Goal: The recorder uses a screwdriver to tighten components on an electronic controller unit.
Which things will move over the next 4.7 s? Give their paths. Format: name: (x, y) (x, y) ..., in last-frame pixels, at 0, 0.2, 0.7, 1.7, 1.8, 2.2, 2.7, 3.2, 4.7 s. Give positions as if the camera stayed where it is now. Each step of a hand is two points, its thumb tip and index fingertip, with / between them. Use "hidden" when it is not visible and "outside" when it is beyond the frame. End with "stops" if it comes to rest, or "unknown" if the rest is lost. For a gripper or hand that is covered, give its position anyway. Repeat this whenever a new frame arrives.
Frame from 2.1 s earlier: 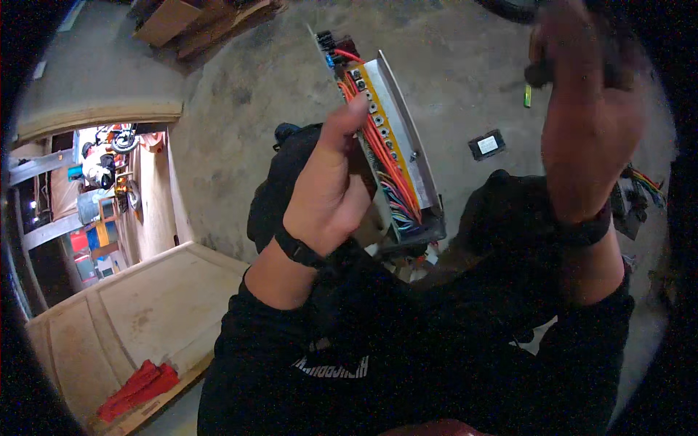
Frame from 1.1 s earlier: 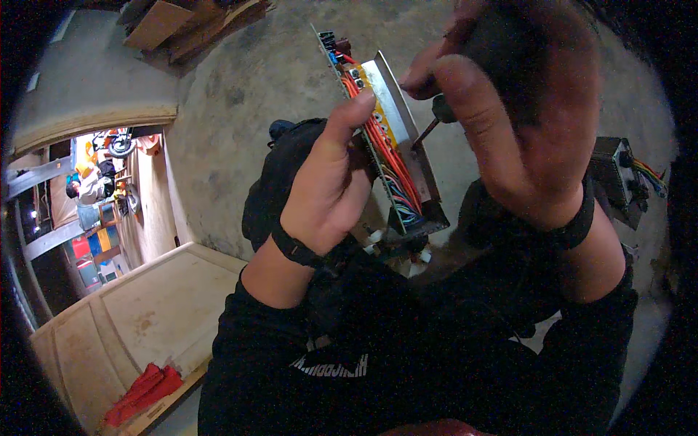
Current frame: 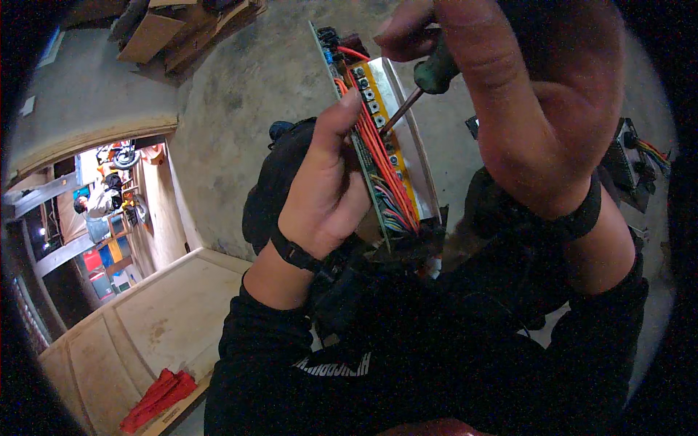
controller circuit board with wires and metal heatsink: (382, 147) (385, 149) (389, 152) (391, 154) (395, 154) (408, 161) (401, 165) (402, 168) (391, 143)
green-handled screwdriver: (435, 74) (442, 76) (451, 80) (421, 85) (420, 82) (452, 55) (418, 62) (434, 71) (421, 100)
left hand: (341, 93)/(378, 96) (342, 94)/(380, 95) (348, 99)/(386, 100) (362, 101)/(389, 94) (369, 110)/(389, 97) (411, 152)/(403, 111) (405, 162)/(403, 114) (389, 129)/(399, 106) (359, 100)/(391, 96)
right hand: (472, 72)/(526, 0) (475, 80)/(526, 3) (479, 87)/(528, 11) (485, 108)/(527, 20) (507, 108)/(547, 31) (498, 103)/(543, 9) (512, 123)/(555, 34) (519, 134)/(557, 31) unknown

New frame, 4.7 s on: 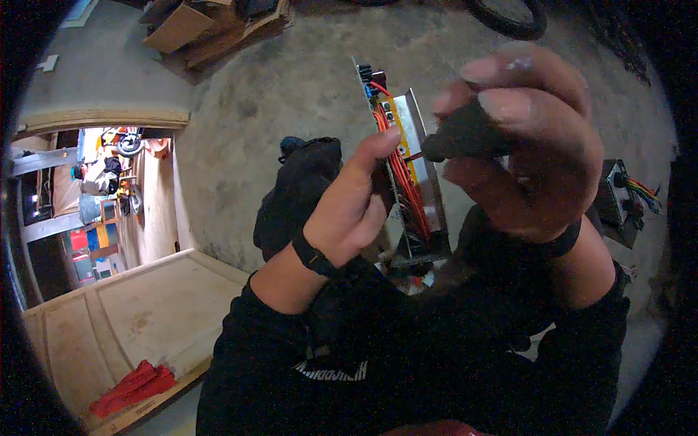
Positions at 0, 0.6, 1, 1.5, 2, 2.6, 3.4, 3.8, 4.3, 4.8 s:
green-handled screwdriver: (453, 138) (456, 130) (449, 134) (454, 138) (437, 140) (441, 138) (436, 127) (450, 130) (444, 146) (448, 141)
left hand: (387, 129)/(409, 128) (395, 128)/(417, 131) (396, 130)/(417, 133) (399, 138)/(419, 136) (394, 130)/(415, 129) (395, 128)/(421, 124) (386, 130)/(407, 130) (389, 132)/(409, 131) (391, 128)/(413, 129) (395, 134)/(419, 133)
right hand: (450, 151)/(484, 20) (464, 154)/(457, 49) (444, 174)/(456, 63) (427, 169)/(450, 86) (442, 160)/(426, 81) (423, 175)/(413, 74) (437, 152)/(451, 61) (451, 150)/(472, 76) (452, 171)/(456, 92) (452, 175)/(471, 96)

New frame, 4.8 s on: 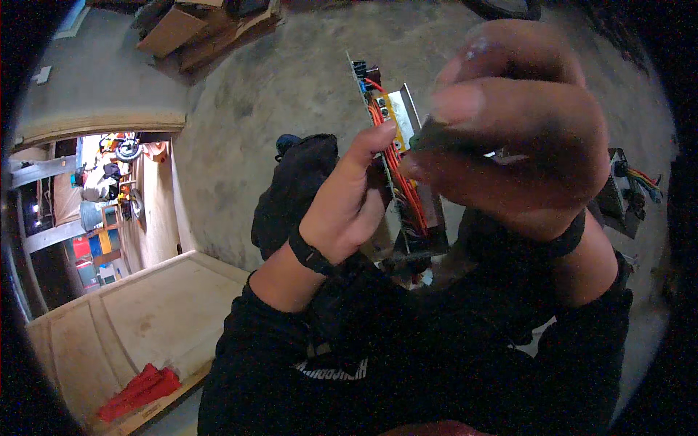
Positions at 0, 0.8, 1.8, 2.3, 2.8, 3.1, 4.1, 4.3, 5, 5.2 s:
controller circuit board with wires and metal heatsink: (397, 161) (397, 160) (394, 151) (401, 158) (405, 166) (405, 168) (401, 160) (411, 169) (402, 166) (396, 164)
green-handled screwdriver: (434, 136) (427, 148) (427, 114) (447, 139) (435, 126) (433, 142) (414, 135) (437, 135) (409, 131) (420, 130)
left hand: (385, 130)/(410, 127) (380, 127)/(411, 122) (375, 118)/(404, 119) (381, 124)/(408, 122) (388, 130)/(412, 127) (394, 135)/(420, 127) (384, 125)/(410, 126) (398, 145)/(422, 138) (382, 130)/(418, 128) (382, 129)/(420, 125)
right hand: (441, 170)/(453, 89) (435, 214)/(469, 121) (466, 140)/(464, 0) (429, 173)/(509, 137) (410, 178)/(404, 94) (423, 192)/(449, 51) (435, 169)/(471, 48) (437, 157)/(435, 90) (418, 162)/(409, 85) (421, 158)/(414, 82)

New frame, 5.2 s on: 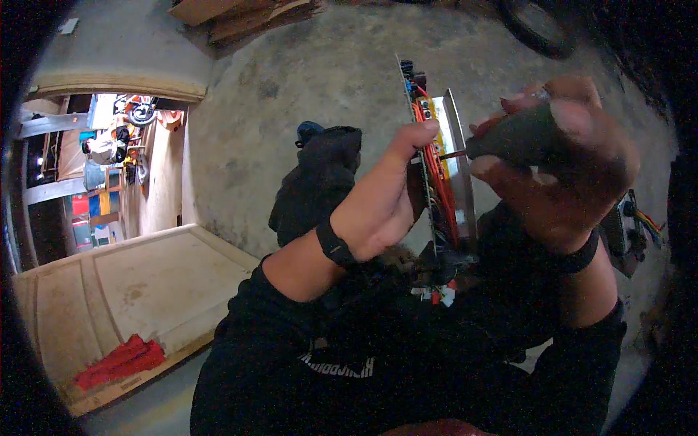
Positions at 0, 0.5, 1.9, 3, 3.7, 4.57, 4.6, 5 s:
green-handled screwdriver: (497, 142) (517, 125) (534, 125) (497, 128) (520, 135) (520, 136) (521, 136) (535, 157)
left hand: (433, 132)/(468, 135) (425, 126)/(448, 130) (434, 125)/(452, 128) (434, 124)/(451, 130) stops
right hand: (480, 168)/(521, 98) (540, 138)/(579, 23) (538, 146)/(569, 24) (495, 155)/(508, 72) (489, 157)/(543, 86) (516, 176)/(546, 74) (515, 176)/(546, 75) (497, 169)/(573, 89)

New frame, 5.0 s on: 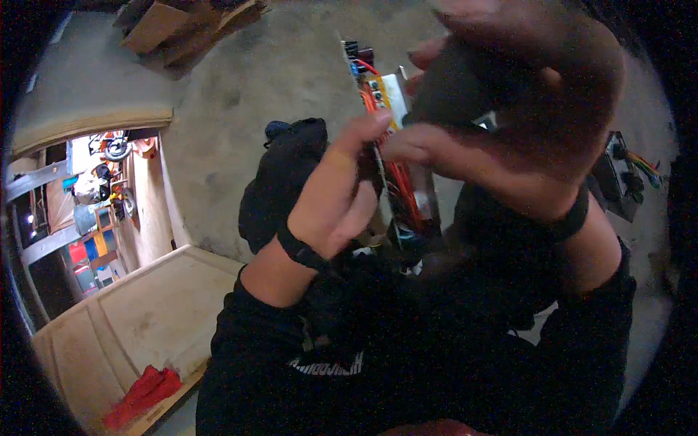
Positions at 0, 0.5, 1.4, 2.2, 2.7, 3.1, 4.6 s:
controller circuit board with wires and metal heatsink: (393, 147) (362, 149) (246, 144) (277, 116) (293, 108) (292, 114) (374, 130)
green-handled screwdriver: (438, 98) (501, 38) hidden hidden (445, 9) (511, 42) (416, 126)
left hand: (370, 101)/(395, 103) (334, 116)/(352, 108) (230, 136)/(220, 118) (288, 128)/(260, 92) (237, 91)/(285, 71) (239, 88)/(276, 76) (372, 109)/(379, 91)
right hand: (409, 126)/outside outside (410, 180)/(411, 173) (442, 203)/(434, 184) (426, 14)/(430, 7) (468, 12)/(467, 7) (400, 129)/(404, 111)

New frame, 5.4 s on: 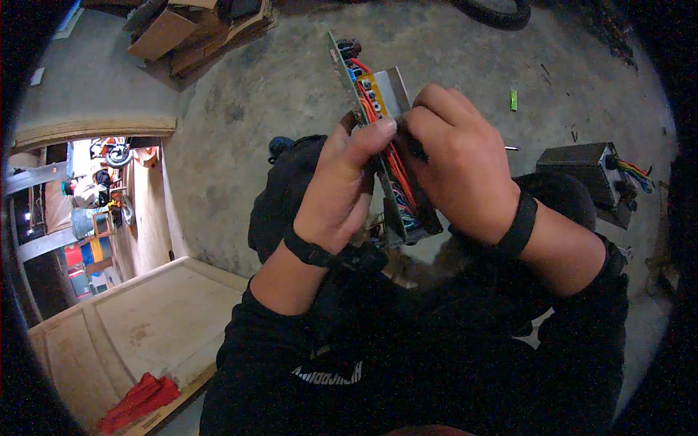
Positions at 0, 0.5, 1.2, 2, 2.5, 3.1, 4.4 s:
controller circuit board with wires and metal heatsink: (388, 147) (389, 152) (392, 156) (395, 157) (395, 156) (388, 157) (401, 156)
green-handled screwdriver: (425, 146) (426, 148) (424, 154) (425, 153) (426, 156) (426, 158) (486, 78)
left hand: (386, 125)/(392, 116) (388, 129)/(398, 119) (394, 129)/(400, 119) (395, 130)/(400, 120) (391, 128)/(399, 126) (380, 126)/(397, 127) (383, 112)/(406, 113)
right hand: (416, 145)/(418, 129) (417, 144)/(420, 132) (418, 148)/(416, 137) (420, 146)/(421, 136) (421, 151)/(421, 141) (418, 153)/(421, 142) (462, 68)/outside

